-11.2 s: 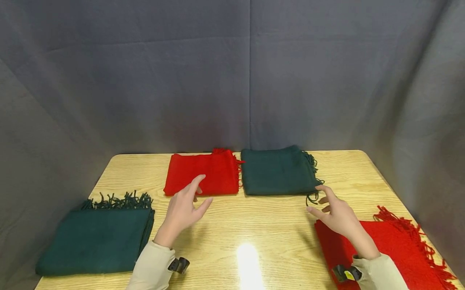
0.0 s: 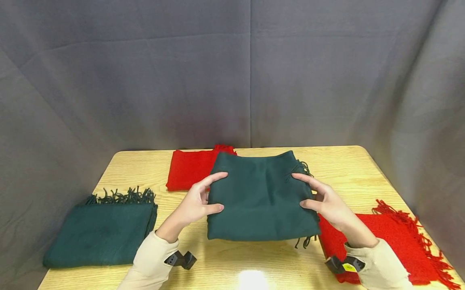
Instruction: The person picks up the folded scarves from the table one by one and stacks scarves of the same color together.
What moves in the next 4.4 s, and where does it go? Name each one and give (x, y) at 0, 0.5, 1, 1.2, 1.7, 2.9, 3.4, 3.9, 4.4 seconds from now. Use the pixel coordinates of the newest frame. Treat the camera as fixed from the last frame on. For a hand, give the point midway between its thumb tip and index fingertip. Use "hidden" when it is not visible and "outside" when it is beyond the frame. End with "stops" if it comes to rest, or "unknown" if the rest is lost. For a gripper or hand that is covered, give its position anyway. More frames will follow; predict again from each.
folded dark green scarf: (260, 197) (255, 208) (250, 217) (249, 222) (246, 229) (238, 239) stops
left hand: (228, 188) (224, 200) (220, 208) (219, 212) (216, 218) (207, 226) (198, 226) (190, 224) (174, 219)
right hand: (292, 186) (288, 197) (284, 205) (282, 208) (277, 215) (271, 229) (279, 227) (275, 224) (253, 222)

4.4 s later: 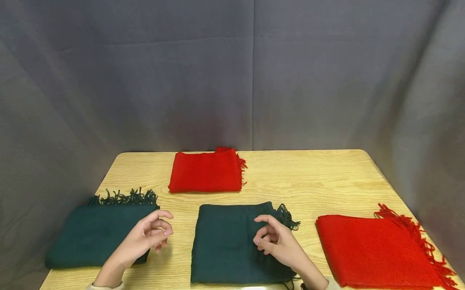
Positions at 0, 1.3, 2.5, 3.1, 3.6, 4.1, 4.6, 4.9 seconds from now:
left hand: (176, 220) (120, 203) (95, 196) (101, 207) (104, 209) unknown
right hand: (255, 224) (207, 210) (169, 208) (166, 212) (158, 216) (155, 220) (148, 221) (147, 223)

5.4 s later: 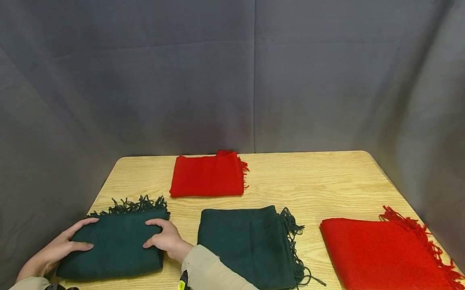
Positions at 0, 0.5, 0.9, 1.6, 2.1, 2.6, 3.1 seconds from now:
folded dark green scarf: (115, 243) (116, 242) (117, 237) (125, 224) (132, 218) (141, 207) (147, 204)
left hand: (107, 224) (105, 224) (106, 219) (109, 207) (114, 202) (119, 196) (123, 194)
right hand: (150, 230) (154, 228) (157, 221) (162, 206) (169, 196) (177, 184) (182, 180)

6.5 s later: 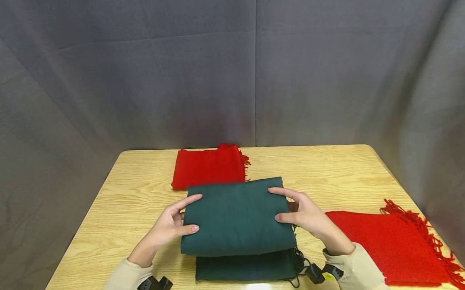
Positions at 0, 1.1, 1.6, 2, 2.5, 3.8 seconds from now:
folded dark green scarf: (238, 218) (242, 237) stops
left hand: (204, 208) (212, 225) (212, 223) (207, 222) (197, 222) (204, 221)
right hand: (270, 200) (271, 223) (272, 222) (278, 221) (290, 220) (283, 222)

